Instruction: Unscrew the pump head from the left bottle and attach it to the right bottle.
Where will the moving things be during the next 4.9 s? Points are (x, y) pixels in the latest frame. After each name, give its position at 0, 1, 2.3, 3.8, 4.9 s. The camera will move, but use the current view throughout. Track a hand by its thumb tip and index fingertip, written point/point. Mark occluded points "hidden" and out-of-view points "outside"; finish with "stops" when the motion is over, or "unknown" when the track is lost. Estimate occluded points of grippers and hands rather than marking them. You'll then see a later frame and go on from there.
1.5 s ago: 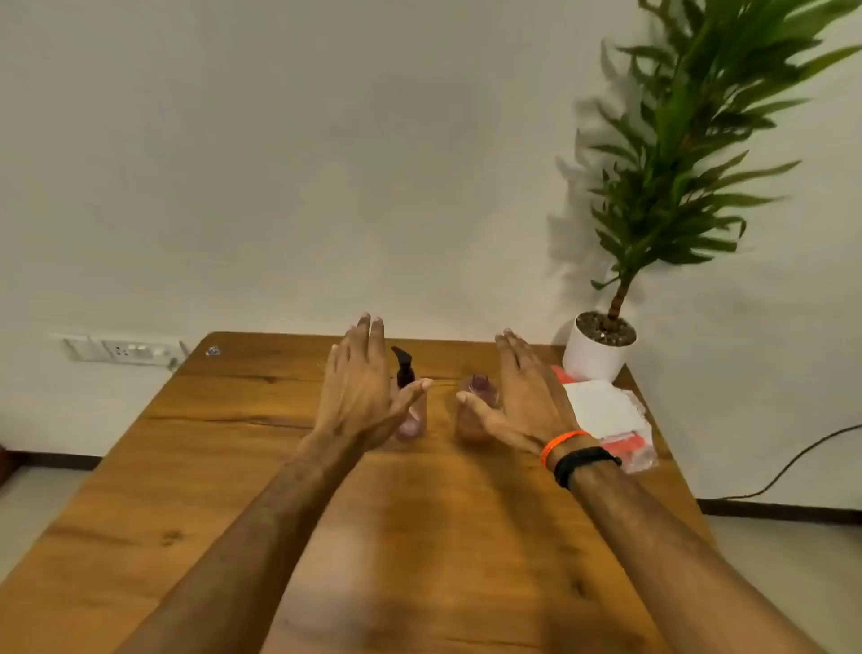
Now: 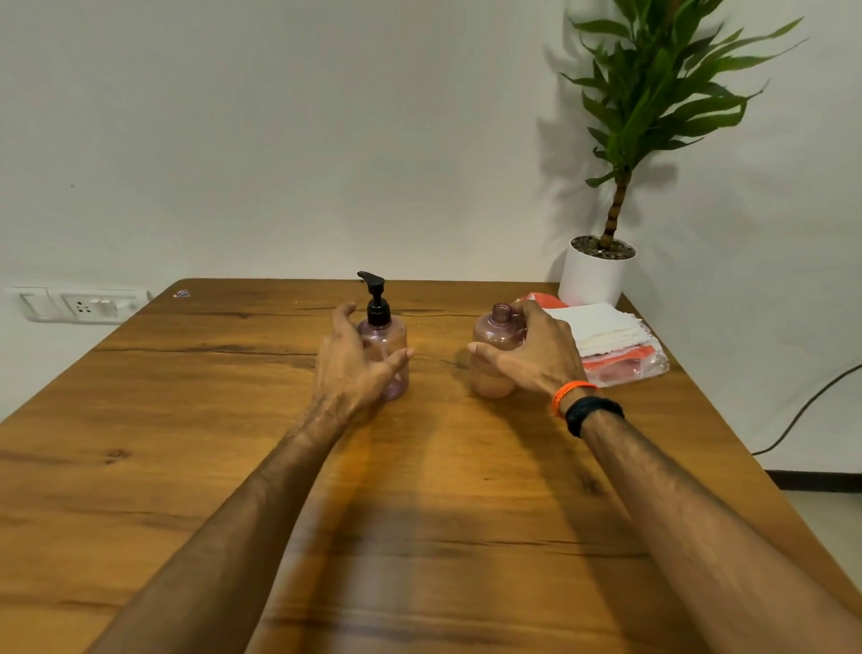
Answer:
empty translucent purple bottle: (385, 353) (373, 358) stops
translucent pink bottle with soap: (497, 351) (476, 360) stops
left hand: (413, 351)/(351, 299) (404, 380)/(360, 340) (390, 389)/(351, 341) stops
right hand: (466, 343)/(505, 310) (350, 320)/(368, 299) (366, 323)/(363, 299) (358, 325)/(357, 297) (351, 327)/(359, 303)

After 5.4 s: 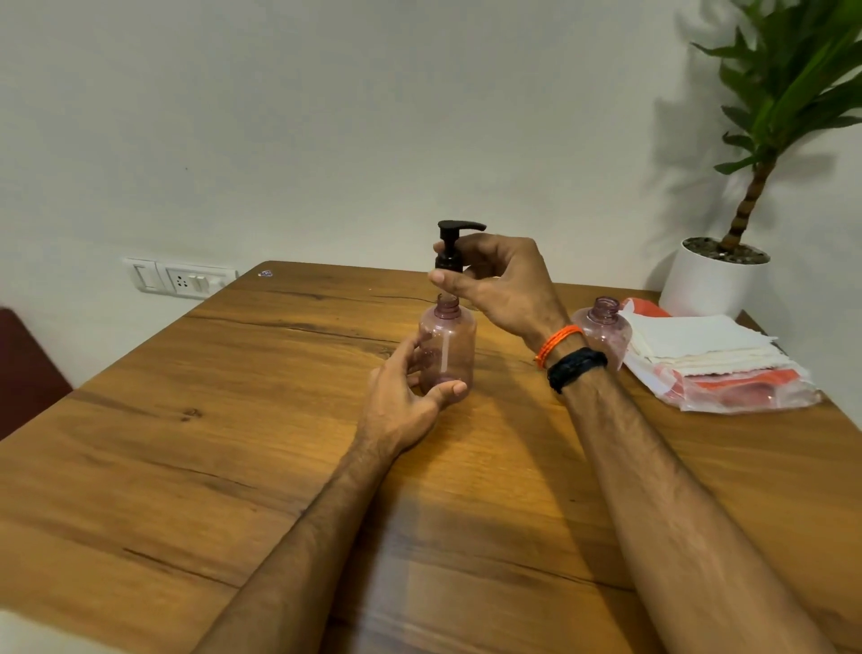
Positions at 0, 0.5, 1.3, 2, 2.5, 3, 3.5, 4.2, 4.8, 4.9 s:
black pump head with dip tube: (450, 249) (462, 221) (564, 86) (673, 149) (618, 255) (613, 284) stops
translucent pink bottle with soap: (602, 337) (602, 337) (602, 337) (598, 346) (596, 351) stops
left hand: (470, 384)/(429, 329) (466, 386)/(428, 329) (494, 339)/(426, 275) (644, 367)/(570, 311) (630, 366)/(573, 317) (628, 366)/(573, 317) (623, 370)/(572, 317) stops
right hand: (431, 273)/(439, 247) (441, 244)/(456, 220) (533, 117)/(553, 99) (651, 174)/(672, 148) (597, 277)/(614, 254) (587, 308)/(613, 286) (597, 317)/(603, 284) (590, 312)/(607, 283) (591, 313)/(601, 283) (601, 317)/(599, 284)

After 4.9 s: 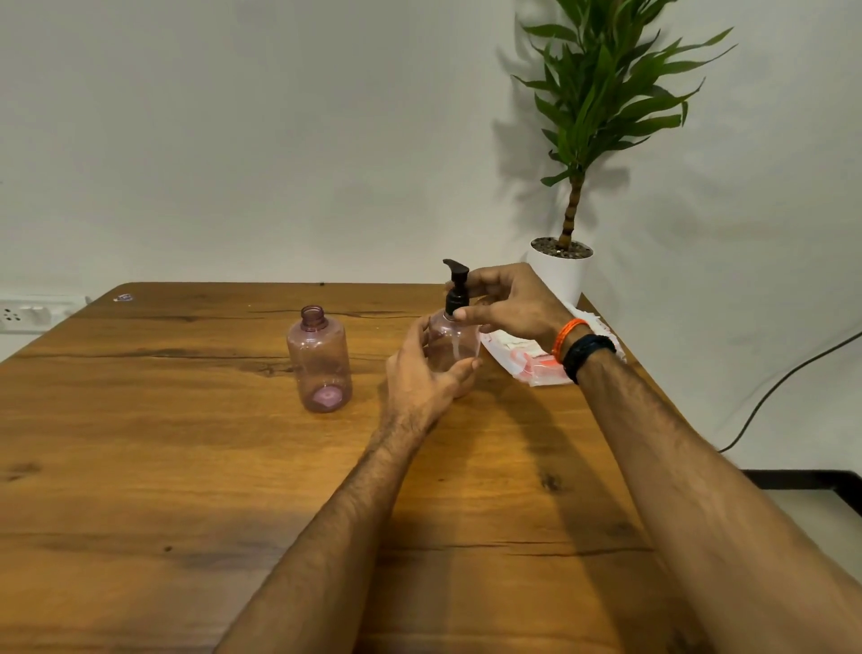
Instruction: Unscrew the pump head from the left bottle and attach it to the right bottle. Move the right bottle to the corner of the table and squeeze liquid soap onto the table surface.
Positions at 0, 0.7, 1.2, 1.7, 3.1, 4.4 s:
empty translucent purple bottle: (321, 360) (321, 360) (321, 360) (321, 360) (321, 360) (601, 369)
left hand: (477, 358)/(434, 315) (480, 358)/(435, 316) (478, 358)/(434, 317) (479, 359)/(435, 315) (319, 390)/(290, 362) (534, 424)/(518, 403)
right hand: (453, 315)/(451, 286) (441, 312)/(462, 293) (441, 317)/(456, 295) (449, 316)/(453, 292) (377, 354)/(391, 333) (579, 368)/(626, 331)

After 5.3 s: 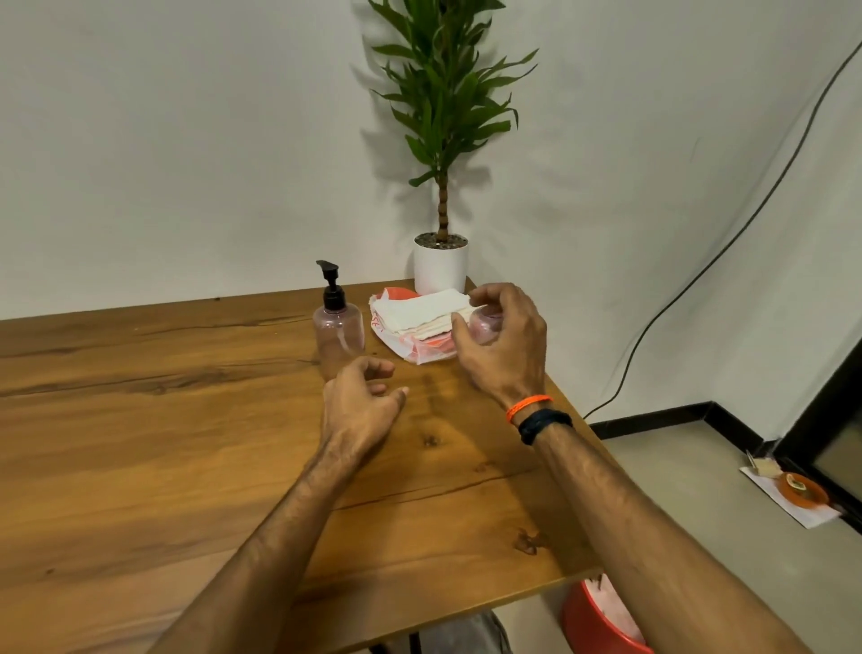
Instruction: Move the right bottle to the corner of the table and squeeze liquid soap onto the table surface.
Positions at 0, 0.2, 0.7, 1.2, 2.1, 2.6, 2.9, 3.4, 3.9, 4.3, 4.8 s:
black pump head with dip tube: (331, 286) (331, 286) (332, 286) (308, 302) (269, 346) (260, 358) (266, 352) (275, 339) (262, 379) (264, 384) (277, 338)
translucent pink bottle with soap: (339, 341) (339, 341) (332, 346) (313, 364) (323, 402) (320, 407) (323, 401) (327, 395) (331, 423) (333, 425) (315, 405)
left hand: (409, 386)/(394, 367) (360, 390)/(344, 371) (274, 400)/(257, 380) (255, 397)/(239, 381) (194, 431)/(189, 415) stops
right hand: (454, 316)/(476, 296) (395, 324)/(410, 308) (293, 322)/(350, 278) (277, 340)/(312, 256) (286, 395)/(244, 319) (279, 402)/(240, 336) (284, 397)/(246, 332) (285, 387)/(257, 318) (291, 425)/(237, 356) (289, 428)/(243, 362) (282, 394)/(263, 293)

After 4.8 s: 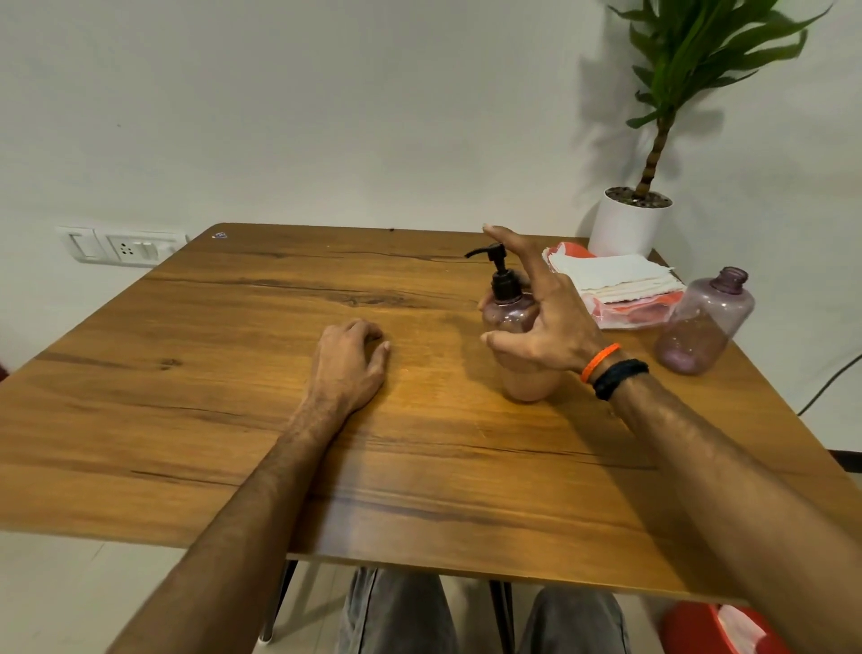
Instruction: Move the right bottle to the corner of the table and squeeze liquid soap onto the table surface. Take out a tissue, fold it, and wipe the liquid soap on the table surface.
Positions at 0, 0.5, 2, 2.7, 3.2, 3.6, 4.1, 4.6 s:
black pump head with dip tube: (501, 272) (503, 257) (454, 207) stops
translucent pink bottle with soap: (519, 347) (494, 323) (451, 263) stops
white paper tissue: (609, 271) (609, 271) (609, 271) (609, 271) (615, 268) (615, 262) (601, 262) (583, 258)
left hand: (386, 346)/(381, 335) (385, 345)/(379, 335) (383, 344)/(380, 334) (554, 267)/(547, 262) (578, 258)/(556, 266) (580, 259)/(564, 261) (578, 264)/(557, 262) (557, 283)/(532, 276)
right hand: (484, 329)/(492, 224) (461, 312)/(510, 222) (483, 304)/(496, 295) (567, 342)/(588, 362) (584, 356)/(600, 361) (583, 351)/(597, 358) (583, 351)/(595, 360) (585, 290)/(574, 311)

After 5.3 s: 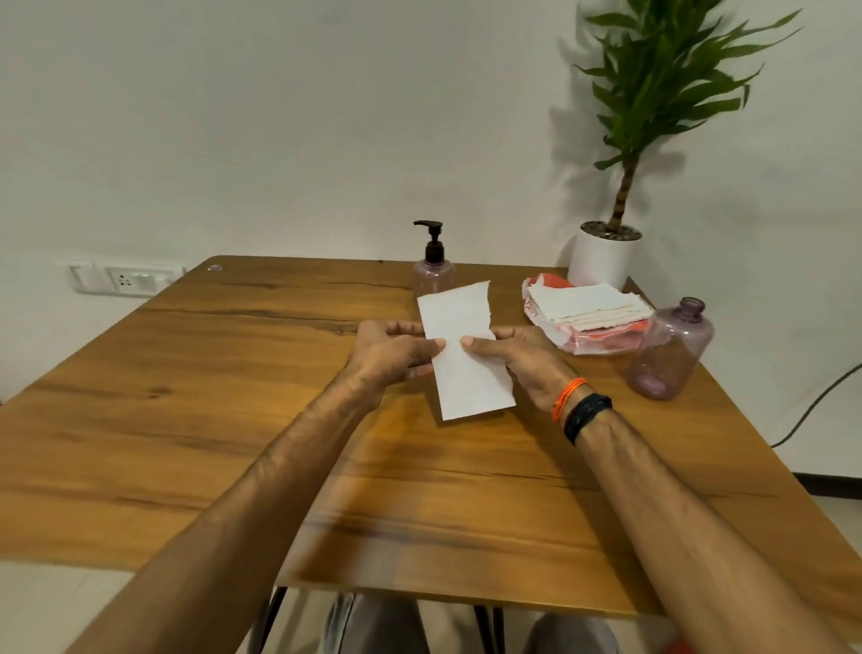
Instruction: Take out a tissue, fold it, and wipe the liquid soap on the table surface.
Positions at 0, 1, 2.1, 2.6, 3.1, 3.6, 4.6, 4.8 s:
white paper tissue: (465, 351) (400, 359) (398, 430) (389, 417) (400, 385) (404, 383) (421, 360) (419, 351)
left hand: (443, 343)/(427, 332) (323, 385)/(321, 370) (322, 386)/(326, 374) (321, 386)/(322, 375) (353, 354)/(356, 362) (371, 377)/(364, 364) (359, 375)/(348, 356) (322, 394)/(325, 375)
right hand: (463, 343)/(464, 340) (409, 370)/(398, 361) (410, 448)/(382, 429) (403, 399)/(393, 421) (406, 370)/(389, 358) (409, 373)/(410, 350) (428, 352)/(423, 338) (439, 350)/(419, 337)

